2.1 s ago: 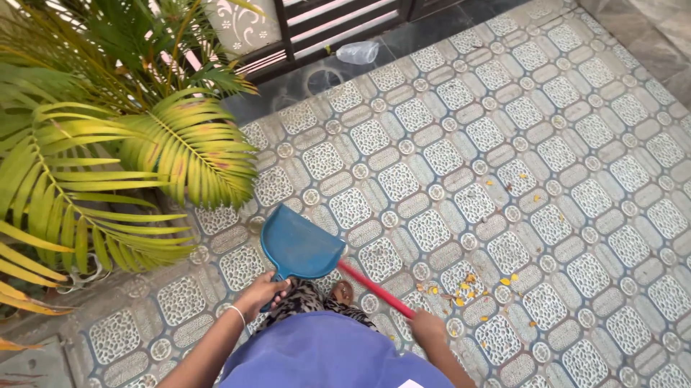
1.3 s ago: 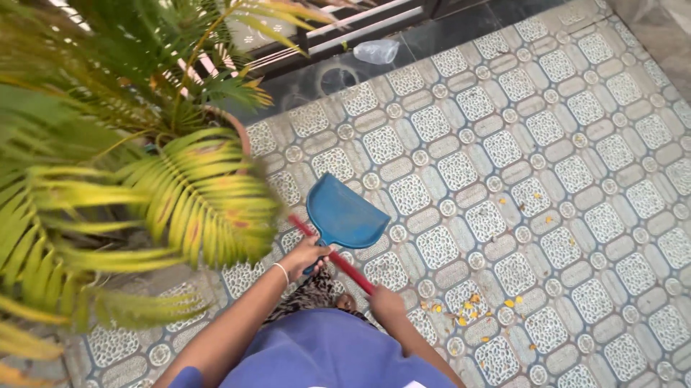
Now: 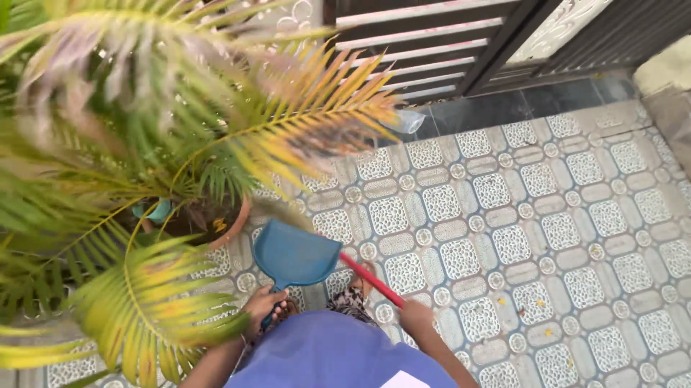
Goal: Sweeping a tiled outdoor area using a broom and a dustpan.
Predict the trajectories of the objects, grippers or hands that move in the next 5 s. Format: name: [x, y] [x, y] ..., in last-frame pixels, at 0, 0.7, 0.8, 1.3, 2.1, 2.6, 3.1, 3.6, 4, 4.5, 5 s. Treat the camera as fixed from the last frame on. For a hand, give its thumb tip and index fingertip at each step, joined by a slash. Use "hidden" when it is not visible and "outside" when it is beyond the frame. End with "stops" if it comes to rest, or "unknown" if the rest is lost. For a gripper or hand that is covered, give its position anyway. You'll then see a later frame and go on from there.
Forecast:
blue plastic dustpan: [294, 257] [332, 229] [325, 227] [283, 228] [332, 176] [360, 146] [393, 133] [423, 109] [420, 98] [450, 74] [467, 61]
red-handled grass broom: [348, 261] [447, 204] [417, 192] [319, 176] [468, 149] [397, 169] [542, 183] [437, 154] [540, 157] [460, 138] [570, 158]
clear plastic bag: [406, 122] [406, 122] [406, 122] [406, 122] [568, 58] [619, 103] stops
small green leaf: [454, 93] [454, 93] [454, 93] [454, 93] [454, 93] [454, 93] [454, 93] [454, 93] [547, 91] [561, 87] [561, 87]
left hand: [287, 290]/[284, 293] [326, 260]/[321, 264] [323, 260]/[318, 263] [284, 261]/[282, 261] [299, 238]/[300, 242] [350, 170]/[347, 174] [383, 155]/[378, 157] [410, 130]/[403, 133] [409, 115]/[403, 116] [435, 89]/[429, 89] [451, 71]/[443, 72]
right hand: [398, 308]/[405, 310] [462, 299]/[466, 312] [457, 290]/[462, 300] [344, 188]/[351, 191] [431, 210]/[429, 216] [445, 223]/[453, 227] [494, 232]/[495, 239] [469, 192]/[477, 196] [503, 188]/[498, 206] [501, 197]/[512, 212] [532, 198]/[531, 207]

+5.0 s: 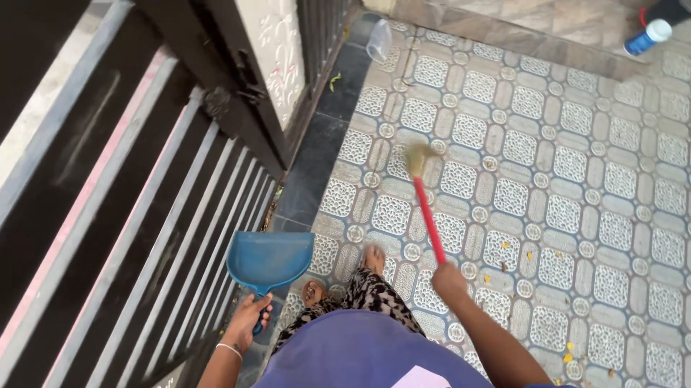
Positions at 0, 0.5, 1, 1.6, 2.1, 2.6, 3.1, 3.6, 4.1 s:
blue plastic dustpan: [269, 261] [300, 219] [328, 180] [327, 145] [322, 105] [314, 87] [313, 72] [320, 60] [354, 10]
red-handled grass broom: [423, 199] [349, 231] [457, 143] [384, 155] [415, 75] [409, 86] [406, 14] [417, 17] [393, 16]
clear plastic bag: [379, 41] [379, 41] [379, 41] [379, 41] [379, 41] [379, 41] outside outside outside
small green leaf: [334, 82] [334, 82] [334, 82] [334, 82] [334, 82] [419, 93] [519, 107] [526, 128] [526, 128]
left hand: [270, 294]/[265, 299] [302, 249]/[297, 256] [330, 210]/[326, 215] [327, 172]/[322, 178] [320, 129]/[315, 133] [309, 113]/[304, 115] [312, 95]/[309, 99] [320, 81]/[315, 87] [350, 29]/[346, 34]
right hand: [442, 272]/[447, 275] [425, 258]/[437, 260] [457, 211]/[463, 218] [450, 190]/[456, 193] [419, 150]/[426, 160] [425, 132]/[429, 146] [408, 82]/[412, 95] [411, 56]/[410, 64] [425, 58]/[430, 62]

